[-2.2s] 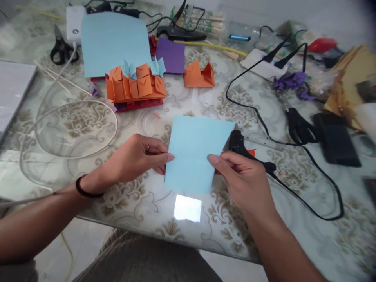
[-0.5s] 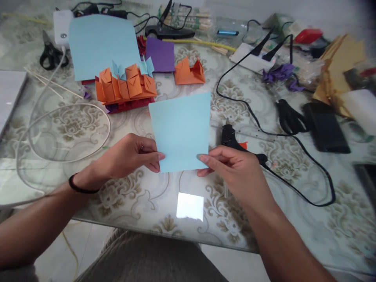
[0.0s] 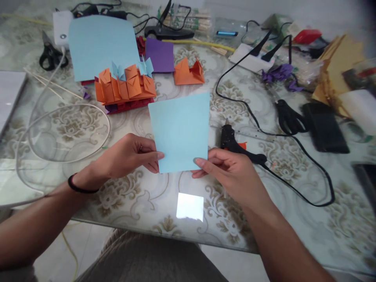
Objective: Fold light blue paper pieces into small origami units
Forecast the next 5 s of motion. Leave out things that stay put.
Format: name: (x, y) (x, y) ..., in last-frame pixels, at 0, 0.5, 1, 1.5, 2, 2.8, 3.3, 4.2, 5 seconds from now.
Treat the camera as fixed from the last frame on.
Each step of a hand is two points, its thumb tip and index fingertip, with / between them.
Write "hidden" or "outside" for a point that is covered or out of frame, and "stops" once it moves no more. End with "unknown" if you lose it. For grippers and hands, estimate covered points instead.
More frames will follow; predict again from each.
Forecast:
light blue paper sheet: (180, 133) (180, 167) (183, 168) (181, 168) (176, 179) (184, 162) (185, 143) (184, 127) (189, 135)
left hand: (166, 157)/(156, 167) (164, 154)/(155, 162) (164, 154)/(160, 160) (164, 154)/(159, 161) (166, 167)/(178, 155) (163, 161)/(175, 147) (164, 153)/(172, 129) (166, 156)/(168, 118) (164, 162)/(170, 121)
right hand: (193, 161)/(197, 168) (198, 160)/(200, 166) (201, 156)/(206, 171) (200, 157)/(206, 172) (190, 165)/(193, 175) (204, 151)/(207, 164) (195, 160)/(193, 167) (193, 157)/(201, 169) (200, 153)/(213, 170)

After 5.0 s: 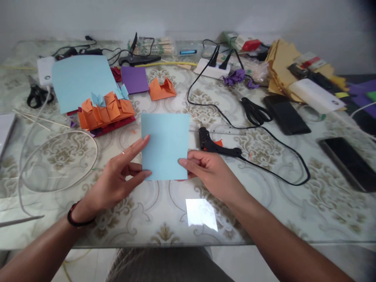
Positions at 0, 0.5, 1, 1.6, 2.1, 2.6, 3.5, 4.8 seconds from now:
light blue paper sheet: (165, 146) (165, 150) (167, 152) (171, 159) (174, 162) (175, 166) (176, 168) (149, 190)
left hand: (149, 173)/(147, 137) (150, 175)/(146, 135) (152, 176)/(147, 136) (153, 180)/(148, 141) (154, 185)/(153, 144) (152, 187)/(150, 145) (153, 190)/(154, 148) (132, 156)/(131, 162)
right hand: (176, 161)/(192, 173) (176, 159)/(191, 174) (181, 154)/(192, 171) (188, 150)/(204, 167) (193, 146)/(205, 165) (201, 141)/(206, 160) (204, 141)/(205, 151) (177, 177)/(179, 179)

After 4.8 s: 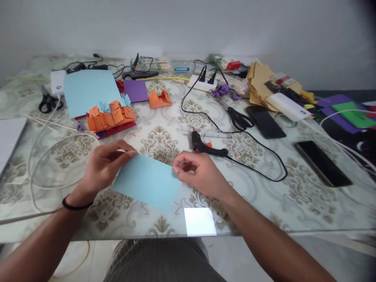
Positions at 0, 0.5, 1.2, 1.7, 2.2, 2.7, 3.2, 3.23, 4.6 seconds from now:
light blue paper sheet: (148, 181) (155, 178) (159, 196) (157, 195) (157, 189) (158, 189) (160, 200) (160, 200) (157, 177)
left hand: (135, 152)/(133, 158) (139, 156)/(135, 161) (155, 178)/(158, 182) (150, 180)/(152, 183) (141, 173)/(140, 176) (146, 173)/(151, 167) (155, 180)/(158, 185) (156, 180)/(159, 186) (137, 160)/(138, 158)
right hand: (172, 170)/(174, 172) (179, 156)/(178, 156) (162, 180)/(161, 182) (167, 180)/(165, 183) (173, 175)/(173, 178) (174, 175)/(173, 178) (165, 182)/(164, 185) (165, 183)/(164, 185) (181, 170)/(181, 173)

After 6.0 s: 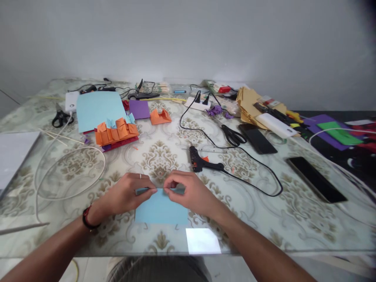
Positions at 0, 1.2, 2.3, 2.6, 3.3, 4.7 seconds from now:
light blue paper sheet: (161, 207) (152, 197) (158, 181) (155, 180) (166, 224) (167, 202)
left hand: (156, 189)/(158, 194) (142, 181)/(142, 185) (149, 174)/(146, 180) unknown
right hand: (168, 191)/(167, 193) (171, 179)/(169, 171) (172, 173)/(176, 174) (175, 171)/(183, 176) (168, 184)/(166, 189) (177, 177)/(177, 183)

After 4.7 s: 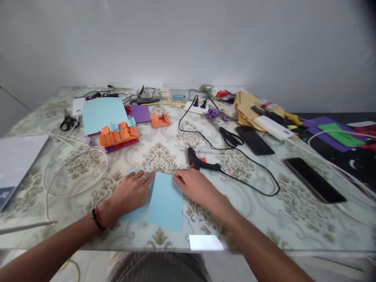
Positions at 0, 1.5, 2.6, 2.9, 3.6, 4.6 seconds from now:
light blue paper sheet: (166, 201) (168, 205) (170, 196) (169, 188) (170, 186) (170, 181)
light blue paper half-sheet: (138, 205) (141, 186) (143, 179) (142, 173) stops
left hand: (144, 185)/(155, 174) (149, 196)/(156, 178) (148, 194)/(155, 176) (149, 187)/(155, 170) (148, 190)/(155, 172) (147, 191)/(154, 172)
right hand: (175, 177)/(176, 183) (181, 188)/(188, 197) (181, 192)/(190, 203) (178, 191)/(187, 201) (179, 194)/(188, 204) (178, 196)/(186, 207)

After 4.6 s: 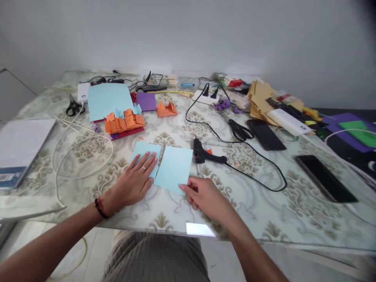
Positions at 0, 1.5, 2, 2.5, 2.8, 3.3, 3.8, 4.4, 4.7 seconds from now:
light blue paper sheet: (174, 170) (167, 154) (166, 153) (167, 156) (173, 153) (176, 151) (180, 157) (174, 151) (173, 153)
light blue paper half-sheet: (145, 158) (143, 141) stops
left hand: (151, 178)/(158, 161) (158, 149)/(151, 129) (153, 150)/(159, 147) (152, 152)/(161, 154) (152, 148)/(153, 144) (143, 142)/(152, 138) (161, 167)/(164, 152) (164, 166)/(168, 162) (162, 161)/(156, 172)
right hand: (181, 184)/(188, 195) (187, 171)/(170, 155) (181, 161)/(178, 168) (181, 157)/(181, 167) (183, 171)/(181, 152) (187, 163)/(182, 153) (197, 166)/(189, 157) (187, 165)/(182, 159) (185, 157)/(182, 165)

